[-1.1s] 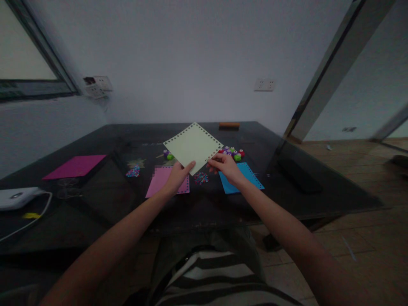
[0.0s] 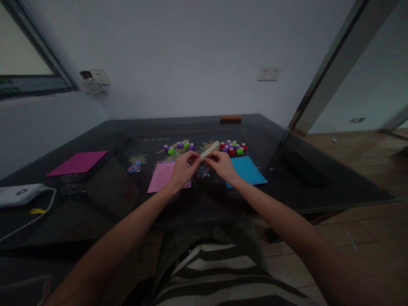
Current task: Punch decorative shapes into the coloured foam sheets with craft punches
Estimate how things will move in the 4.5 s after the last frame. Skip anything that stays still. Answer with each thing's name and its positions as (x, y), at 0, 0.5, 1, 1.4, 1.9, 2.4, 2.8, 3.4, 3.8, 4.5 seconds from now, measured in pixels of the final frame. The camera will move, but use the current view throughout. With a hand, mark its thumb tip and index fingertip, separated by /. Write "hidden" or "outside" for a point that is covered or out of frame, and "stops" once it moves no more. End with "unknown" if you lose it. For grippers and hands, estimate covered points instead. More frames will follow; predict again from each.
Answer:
left hand: (200, 159)/(201, 159) (201, 159)/(202, 159) (200, 160)/(200, 162) (200, 160)/(200, 163) (200, 160)/(200, 162) (200, 157)/(200, 158) (200, 162)/(200, 163) (202, 171)/(202, 172) (202, 170)/(202, 169) (182, 144)/(195, 150)
right hand: (203, 159)/(204, 162) (202, 158)/(203, 161) (201, 159)/(204, 162) (201, 158)/(205, 161) (202, 158)/(206, 161) (204, 156)/(207, 159) (216, 145)/(217, 148) (217, 144)/(218, 147) (216, 144)/(219, 147) (210, 152)/(210, 153)

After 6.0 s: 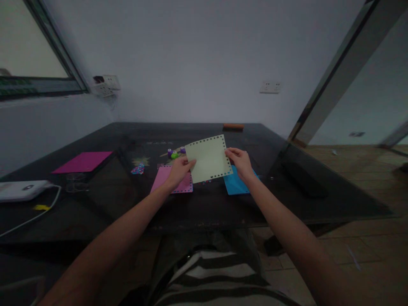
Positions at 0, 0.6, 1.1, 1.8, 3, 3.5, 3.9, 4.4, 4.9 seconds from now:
pale green punched sheet: (208, 158) (210, 164) (235, 161) (243, 174) (242, 177) stops
left hand: (196, 161)/(197, 162) (200, 165)/(200, 160) (212, 156)/(211, 146) (228, 179)/(229, 171) (230, 187)/(231, 178) (230, 188)/(230, 178) (230, 189)/(230, 178) (230, 187)/(231, 177) (205, 165)/(208, 162)
right hand: (225, 151)/(225, 151) (223, 156)/(224, 156) (247, 154)/(247, 154) (253, 167)/(254, 164) (252, 170)/(253, 165) (253, 169)/(254, 164) (253, 171)/(253, 167) (253, 170)/(252, 168) (241, 158)/(239, 158)

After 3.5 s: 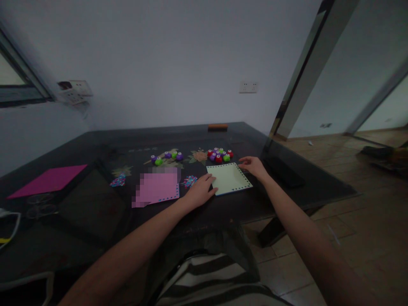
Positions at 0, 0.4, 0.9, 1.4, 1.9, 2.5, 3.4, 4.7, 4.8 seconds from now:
left hand: (217, 189)/(216, 179) (217, 189)/(216, 179) (217, 187)/(217, 178) (189, 168)/(192, 165) (157, 178)/(156, 171) (156, 181)/(156, 173) (152, 170)/(154, 169) stops
right hand: (238, 166)/(238, 162) (238, 169)/(238, 165) (238, 168)/(238, 166) (224, 158)/(223, 158) (170, 176)/(174, 170) (169, 181)/(174, 172) stops

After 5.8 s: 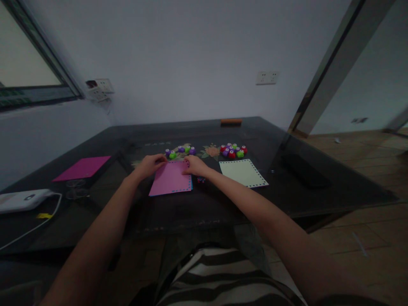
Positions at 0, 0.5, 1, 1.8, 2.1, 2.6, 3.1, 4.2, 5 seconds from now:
light pink punched sheet: (171, 178) (173, 177) (175, 176) (175, 168) (183, 155) (196, 148) (203, 152) (212, 144) (219, 137)
left hand: (165, 163)/(167, 163) (165, 164)/(168, 162) (162, 164)/(164, 161) (164, 158)/(164, 159) (173, 159)/(173, 165) (184, 159)/(181, 169) (187, 161)/(185, 170) (177, 156)/(173, 155) (182, 147)/(181, 145)
right hand: (183, 173)/(184, 164) (186, 167)/(187, 167) (188, 166)/(188, 167) (188, 161)/(189, 162) (195, 147)/(197, 147) (211, 160)/(215, 166) (210, 168)/(210, 166) (216, 160)/(216, 159) (221, 154)/(222, 154)

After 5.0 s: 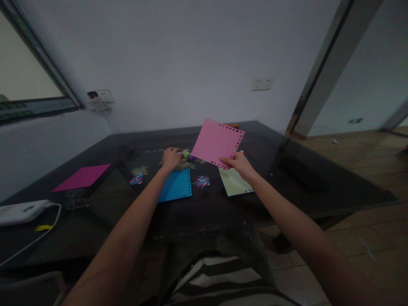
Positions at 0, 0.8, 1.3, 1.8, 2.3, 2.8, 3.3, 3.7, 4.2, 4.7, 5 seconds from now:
light pink punched sheet: (217, 143) (217, 143) (216, 143) (216, 143) (215, 133) (217, 135) (215, 136) (213, 138) (209, 143) stops
purple craft punch: (191, 158) (188, 160) (186, 161) (188, 158) (199, 158) (201, 163) stops
left hand: (181, 154)/(180, 152) (193, 158)/(193, 156) (187, 164)/(187, 158) (190, 161)/(191, 156) (198, 157)/(197, 155) (204, 165)/(202, 161) (204, 165)/(201, 161) (203, 163)/(201, 162) (201, 162)/(200, 164) stops
right hand: (219, 159)/(221, 160) (219, 159)/(220, 159) (218, 159)/(220, 159) (218, 159)/(219, 159) (214, 152)/(214, 150) (214, 153)/(216, 149) (213, 155)/(214, 152) (211, 157)/(213, 152) (208, 160)/(210, 154) stops

